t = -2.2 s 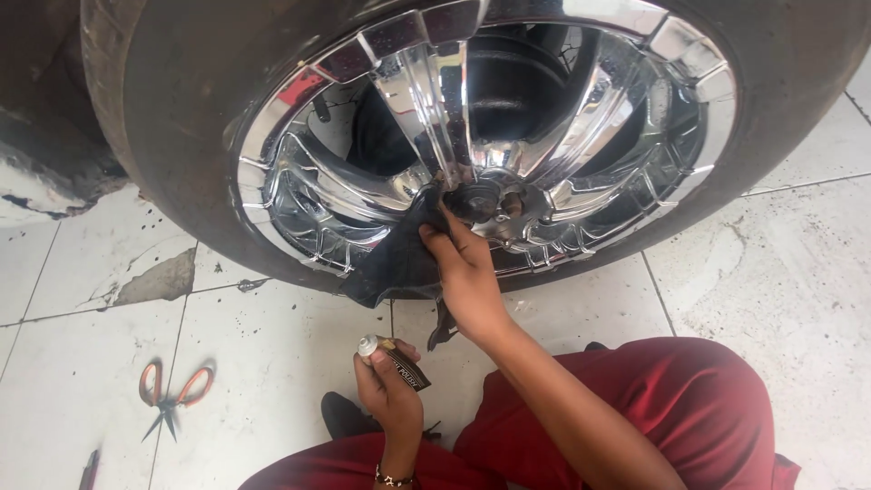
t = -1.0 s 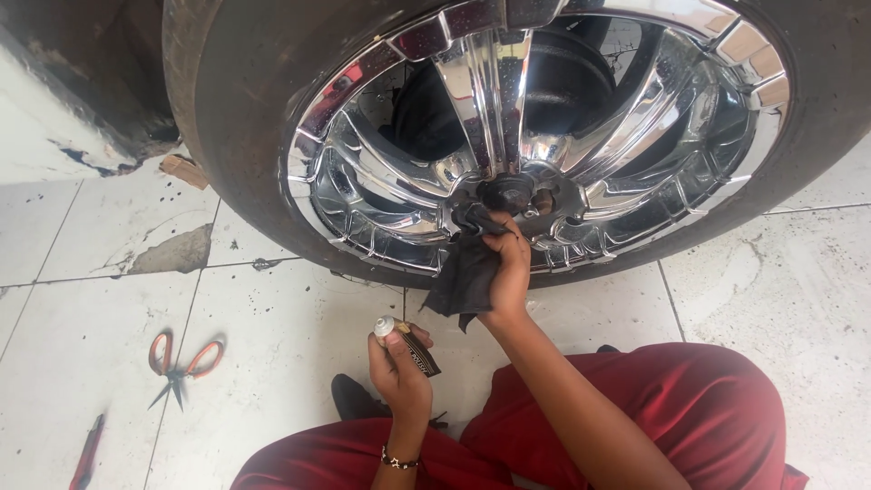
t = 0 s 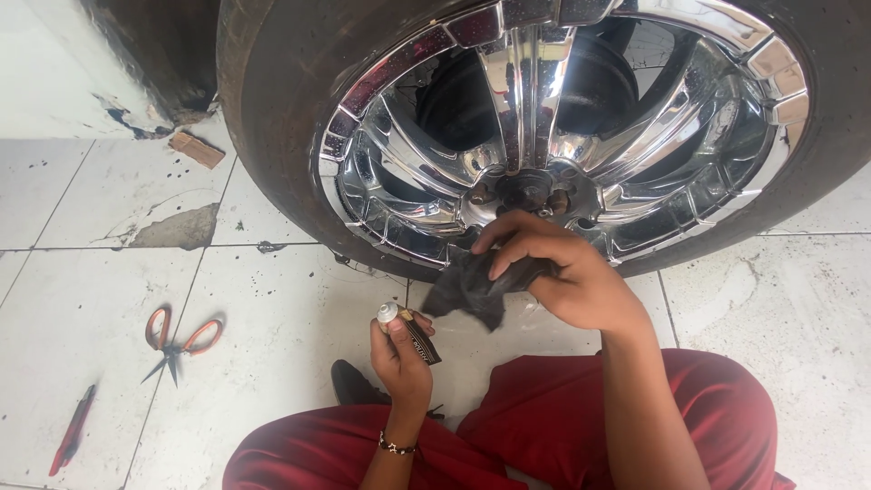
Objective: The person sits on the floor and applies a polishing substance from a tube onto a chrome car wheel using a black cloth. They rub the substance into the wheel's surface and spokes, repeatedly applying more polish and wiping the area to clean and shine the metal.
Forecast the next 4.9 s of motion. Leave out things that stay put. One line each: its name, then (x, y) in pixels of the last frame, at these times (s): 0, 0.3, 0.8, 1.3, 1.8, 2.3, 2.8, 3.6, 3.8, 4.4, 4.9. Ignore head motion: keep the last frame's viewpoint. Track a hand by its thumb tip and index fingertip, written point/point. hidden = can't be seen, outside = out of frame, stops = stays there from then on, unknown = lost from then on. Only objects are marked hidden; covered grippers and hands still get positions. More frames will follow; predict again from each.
black polishing cloth: (472, 286) (507, 279) (514, 290) (504, 330) (505, 310) (502, 324) (496, 323) (531, 240) (570, 245) (458, 237) (431, 250)
right hand: (527, 283)/(498, 276) (524, 264)/(529, 236) (542, 275)/(507, 254) (554, 308)/(522, 288) (557, 302)/(517, 285) (520, 301)/(541, 291) (522, 284)/(515, 260) (570, 217)/(575, 193) (577, 197)/(583, 192) (476, 186)/(481, 196) (446, 216)/(449, 206)

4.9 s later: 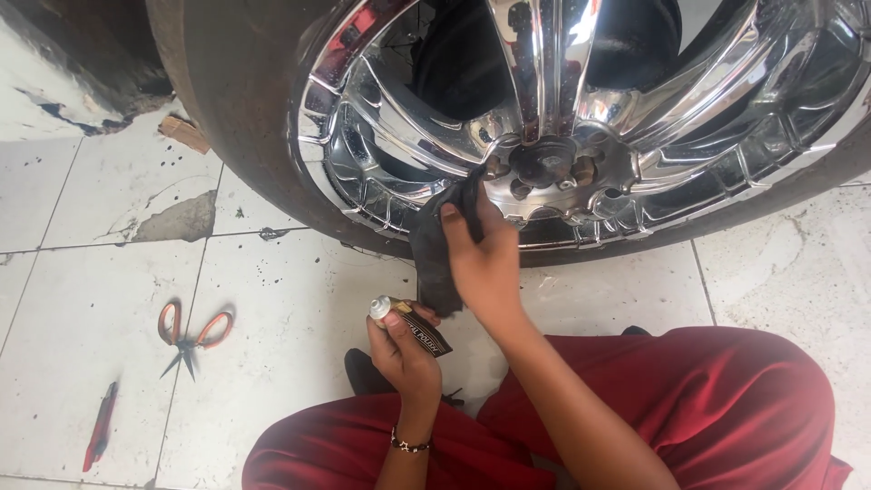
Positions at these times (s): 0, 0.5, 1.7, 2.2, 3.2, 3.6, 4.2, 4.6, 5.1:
black polishing cloth: (438, 242) (473, 238) (550, 218) (569, 239) (529, 214) (510, 226) (501, 216) (501, 220) (509, 223)
right hand: (453, 202)/(455, 189) (481, 198)/(468, 190) (591, 159)/(571, 145) (597, 161)/(577, 157) (570, 182)/(560, 163) (535, 193)/(525, 186) (522, 202)/(508, 195) (524, 199)/(510, 193) (532, 197)/(518, 191)

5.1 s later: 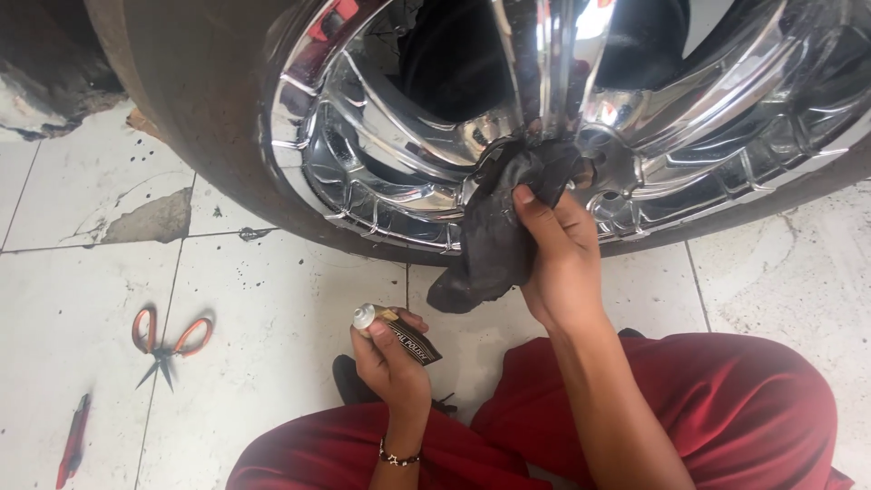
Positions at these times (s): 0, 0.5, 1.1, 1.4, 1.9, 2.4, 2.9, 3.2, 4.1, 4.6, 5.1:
black polishing cloth: (499, 222) (517, 223) (515, 232) (491, 212) (436, 244) (439, 244) (511, 232) (483, 247) (455, 209) (458, 237) (464, 231)
left hand: (375, 324)/(395, 318) (376, 326)/(397, 320) (374, 326)/(393, 321) (374, 325)/(395, 318) (387, 324)/(406, 320) (388, 324)/(406, 321) (382, 327)/(400, 324) (381, 330)/(398, 324) (387, 328)/(402, 325) stops
right hand: (525, 195)/(510, 188) (574, 183)/(563, 168) (560, 183)/(545, 162) (528, 198)/(521, 188) (455, 218)/(447, 215) (454, 219)/(446, 221) (527, 216)/(506, 235) (513, 201)/(498, 206) (454, 207)/(461, 178) (459, 240)/(472, 220) (442, 229)/(473, 204)

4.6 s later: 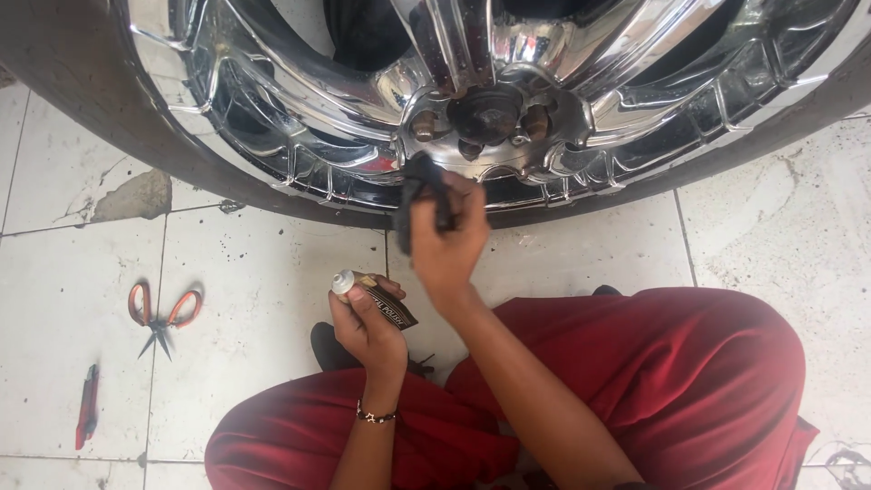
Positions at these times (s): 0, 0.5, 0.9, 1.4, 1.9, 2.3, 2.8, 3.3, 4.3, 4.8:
black polishing cloth: (421, 195) (425, 187) (435, 187) (428, 199) (467, 174) (446, 178) (435, 187) (433, 207) (438, 218) (446, 179)
metal polish tube: (378, 299) (380, 299) (384, 299) (381, 299) (384, 301) (396, 304) stops
left hand: (354, 289)/(372, 284) (356, 289)/(375, 285) (359, 291)/(382, 285) (358, 292)/(382, 287) (362, 294)/(385, 287) (374, 293)/(400, 287) stops
right hand: (422, 197)/(435, 175) (400, 186)/(433, 157) (411, 195)/(442, 142) (413, 170)/(412, 144) (468, 210)/(482, 144) (445, 202)/(447, 150) (430, 208)/(431, 149) (432, 192)/(424, 166) (434, 186)/(425, 159) (428, 187)/(418, 156)

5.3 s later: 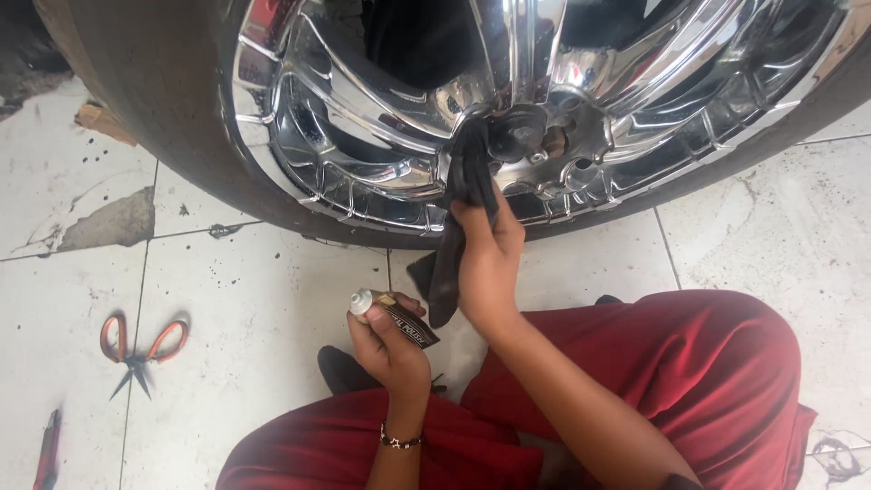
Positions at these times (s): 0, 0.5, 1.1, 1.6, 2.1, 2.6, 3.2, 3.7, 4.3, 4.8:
black polishing cloth: (459, 211) (490, 231) (490, 338) (487, 338) (487, 339) (492, 339) (496, 252) (449, 228) (433, 227) (412, 231)
metal polish tube: (396, 318) (409, 309) (448, 308) (450, 306) (450, 307) (448, 307) (432, 305) stops
left hand: (371, 309)/(391, 301) (394, 300)/(410, 294) (453, 301)/(459, 306) (456, 302)/(460, 306) (457, 303)/(459, 305) (453, 303)/(458, 306) (435, 301)/(445, 298) stops
right hand: (464, 207)/(457, 180) (501, 246)/(490, 233) (524, 339)/(460, 275) (521, 339)/(457, 283) (522, 339)/(455, 284) (526, 341)/(462, 283) (521, 263)/(505, 176) (468, 239)/(495, 143) (451, 230)/(489, 133) (440, 237)/(481, 140)

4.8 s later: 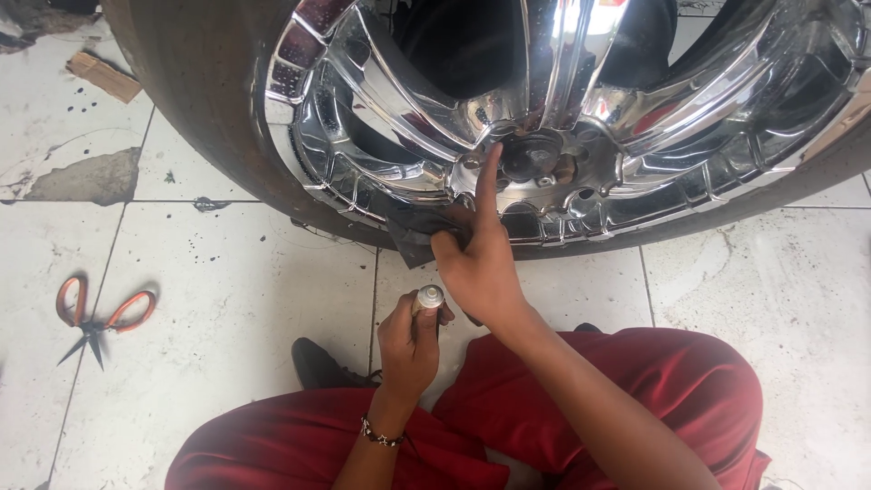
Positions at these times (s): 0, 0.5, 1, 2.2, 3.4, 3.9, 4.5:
black polishing cloth: (422, 229) (418, 223) (414, 216) (430, 208) (526, 170) (522, 181) (492, 179)
metal polish tube: (429, 308) (425, 308) (425, 309) (421, 308) (417, 310) (409, 312) (400, 310)
left hand: (431, 302)/(438, 305) (429, 302)/(438, 299) (428, 303)/(437, 298) (423, 302)/(435, 299) (416, 303)/(429, 303) (407, 302)/(422, 306) (395, 302)/(415, 302)
right hand: (449, 238)/(502, 148) (440, 230)/(486, 153) (436, 221)/(494, 146) (449, 216)/(495, 141) (521, 187)/(532, 158) (502, 179)/(517, 180) (490, 164)/(506, 140)

